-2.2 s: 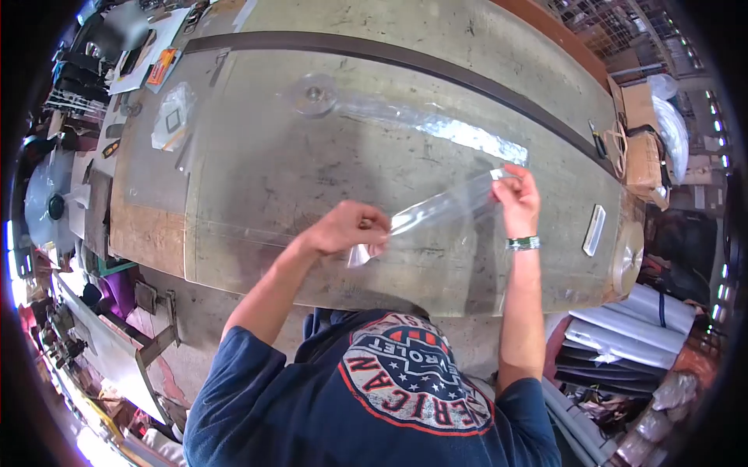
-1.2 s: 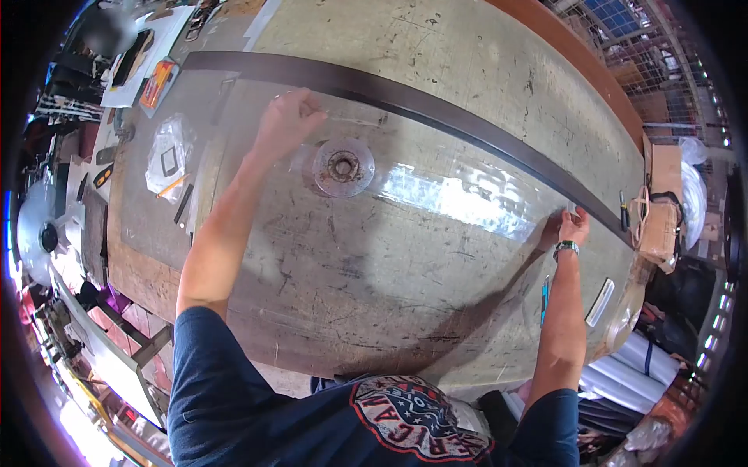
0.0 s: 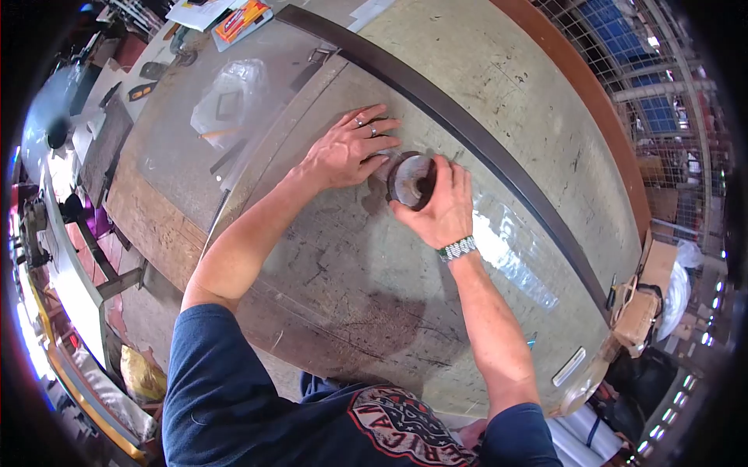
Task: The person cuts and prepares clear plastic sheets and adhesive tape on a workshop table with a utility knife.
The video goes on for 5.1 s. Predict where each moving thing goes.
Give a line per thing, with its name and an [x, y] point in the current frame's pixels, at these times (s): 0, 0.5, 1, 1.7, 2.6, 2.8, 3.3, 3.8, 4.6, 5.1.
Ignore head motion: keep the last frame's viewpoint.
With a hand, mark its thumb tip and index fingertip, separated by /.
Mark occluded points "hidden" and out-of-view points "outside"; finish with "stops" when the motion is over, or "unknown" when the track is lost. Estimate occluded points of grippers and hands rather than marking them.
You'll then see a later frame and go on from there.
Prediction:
small clear tape roll: [413, 181] [416, 160] [406, 159] [414, 160] stops
blue utility knife: [532, 342] [532, 342] [532, 342] [522, 347] [533, 350] [526, 356] stops
long clear plastic strip: hidden hidden hidden [523, 362] [528, 377] [526, 385] [505, 394] [479, 394] [494, 403] [502, 412]
left hand: [379, 159]/[397, 139] [377, 150]/[390, 136] [377, 139]/[388, 129] [525, 357]/[535, 339] [526, 361]/[528, 357] [500, 352]/[508, 351] [464, 355]/[464, 352] [427, 368]/[421, 365] [405, 371]/[404, 367] [397, 376]/[396, 376]
right hand: [400, 204]/[438, 154] [399, 179]/[440, 134] [400, 185]/[462, 147] [523, 379]/[533, 375] [526, 384]/[546, 372] [512, 395]/[521, 377] [524, 408]/[525, 404] [511, 403]/[511, 401] [527, 413]/[530, 411] [544, 417]/[545, 416]

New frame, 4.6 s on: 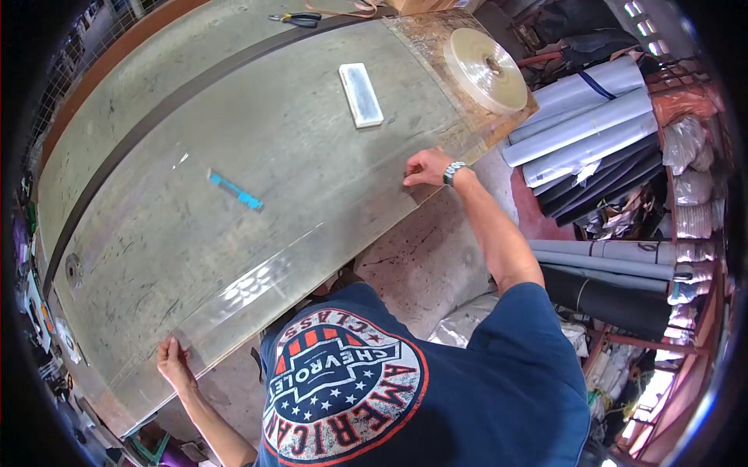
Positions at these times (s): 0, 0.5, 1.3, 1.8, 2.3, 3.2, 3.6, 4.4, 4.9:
blue utility knife: [236, 190] [236, 190] [236, 190] [236, 190] [236, 190] [236, 190] [236, 190] [239, 170] [279, 116]
rectangular sharpening stone: [360, 95] [360, 95] [360, 95] [360, 95] [360, 95] [360, 84] [391, 44] [392, 52] [392, 52]
long clear plastic strip: [298, 251] [343, 237] [314, 270] hidden hidden [315, 241] [267, 267] [254, 249] [254, 252]
left hand: [172, 340]/[171, 338] [177, 347]/[179, 348] [164, 382]/[158, 378] unknown
right hand: [406, 183]/[413, 175] [474, 146]/[476, 143] [477, 95]/[488, 66] unknown

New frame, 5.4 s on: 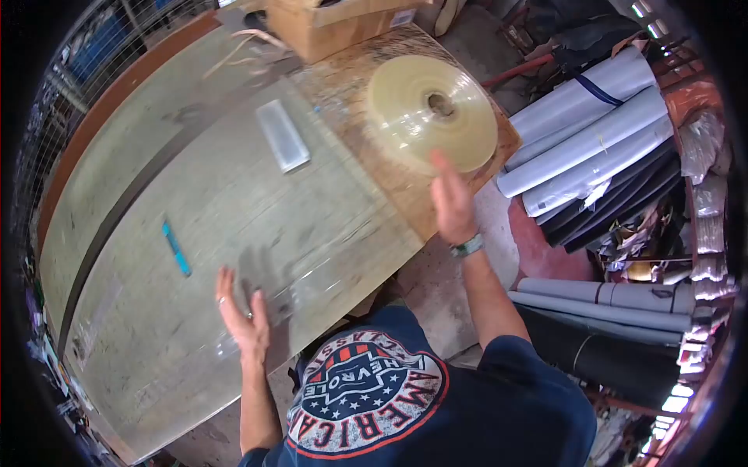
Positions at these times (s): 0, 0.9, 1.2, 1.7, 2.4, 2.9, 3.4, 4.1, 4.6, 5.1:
long clear plastic strip: [292, 298] [359, 262] [351, 278] [351, 288] [341, 291] [313, 305] [331, 256] [341, 233] [351, 249] [345, 247]
left hand: [254, 293]/[229, 272] [441, 226]/[435, 226] [441, 236]/[433, 240] [417, 247]/[409, 253] [347, 259]/[336, 265] [293, 273]/[283, 280] [352, 233]/[332, 195] [441, 197]/[430, 201] [392, 210]/[376, 216] [315, 231]/[295, 238]
right hand: [433, 180]/[433, 155] [433, 83]/[437, 53] [423, 79]/[427, 54] [431, 79]/[442, 61] [453, 89]/[475, 85] [465, 103]/[495, 114] [457, 79]/[472, 69] [404, 70]/[405, 54] [429, 67]/[438, 60] [461, 83]/[480, 87]

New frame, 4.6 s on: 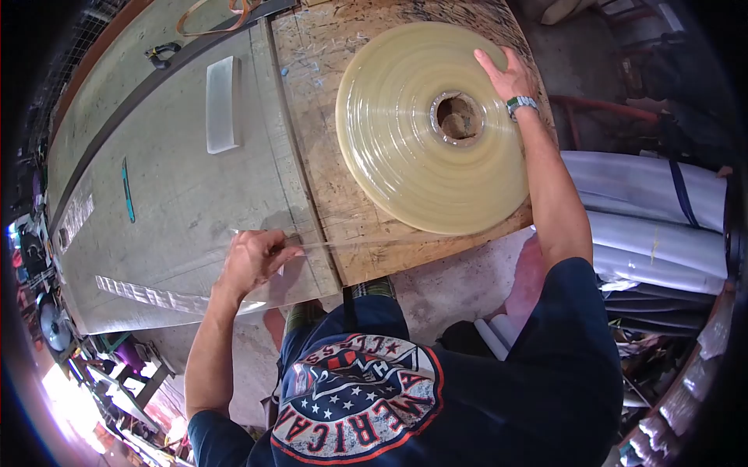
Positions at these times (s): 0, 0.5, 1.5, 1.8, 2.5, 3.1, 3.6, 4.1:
long clear plastic strip: [234, 280] [244, 264] [226, 231] [233, 220] [247, 237] [211, 256] [193, 241] [214, 224]
left hand: [299, 252]/[277, 251] [216, 238]/[199, 238] [365, 221]/[353, 192] [354, 231]/[343, 224] [276, 220]/[258, 227] [177, 248]/[163, 258] [160, 229]/[148, 222] [371, 233]/[360, 211]
right hand: [475, 53]/[503, 47] [517, 95]/[547, 113] [512, 114]/[549, 110] [425, 29]/[432, 10] [471, 35]/[482, 39] [534, 111]/[543, 125] [535, 146]/[535, 163] [485, 48]/[507, 38]

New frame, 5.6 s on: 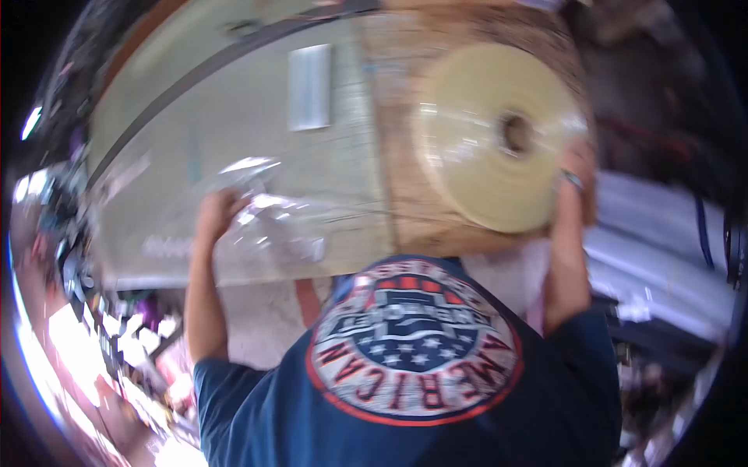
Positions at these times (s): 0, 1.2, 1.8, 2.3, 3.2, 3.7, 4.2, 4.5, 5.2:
long clear plastic strip: [263, 216] [197, 243] [150, 249] [136, 257] [123, 275] [123, 273] [134, 271] [142, 272] [148, 268]
left hand: [250, 198]/[235, 205] [149, 262]/[141, 259] [146, 252]/[139, 245] [134, 263]/[130, 258] [113, 275]/[112, 275] [113, 275]/[112, 275] [115, 272]/[116, 271] stops
right hand: [576, 134]/[580, 145] [250, 198]/[242, 168] [160, 256]/[153, 239] [145, 264]/[144, 256] [135, 272]/[135, 271] [137, 272]/[138, 269] [149, 271]/[151, 270] [155, 271]/[159, 270] [158, 267]/[161, 265]

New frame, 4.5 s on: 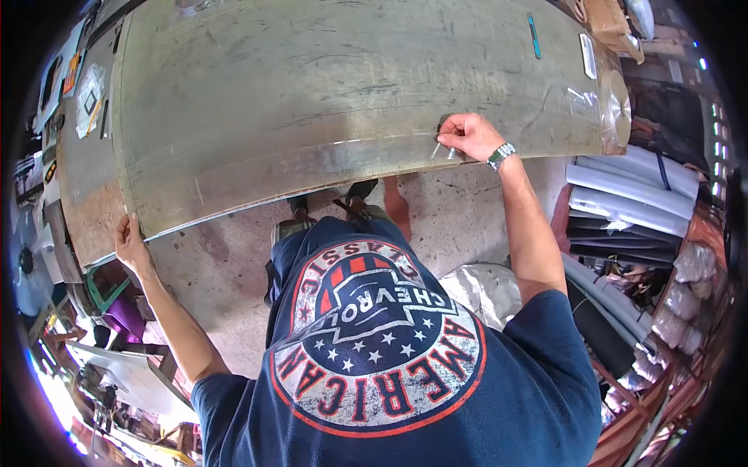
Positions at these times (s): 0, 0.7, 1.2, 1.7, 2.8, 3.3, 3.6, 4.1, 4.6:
blue utility knife: [534, 36] [534, 36] [534, 36] [534, 36] [534, 36] [534, 36] [534, 36] [533, 79] [541, 82]
long clear plastic strip: [316, 163] [333, 153] [346, 151] [371, 150] [393, 144] [412, 142] [436, 132] [404, 143] [394, 145]
left hand: [132, 215]/[128, 215] [130, 215]/[128, 215] [127, 200]/[117, 205] [423, 138]/[441, 128] [419, 134]/[441, 128] [423, 135]/[445, 129] [427, 134]/[446, 131] [427, 142]/[442, 129] [421, 139]/[441, 130]
right hand: [439, 140]/[444, 140] [440, 134]/[451, 130] [442, 134]/[454, 107] [442, 136]/[464, 90] [444, 135]/[502, 102] [488, 99]/[527, 90] [527, 48]/[542, 54] [556, 82]/[557, 82] [532, 67]/[517, 74]

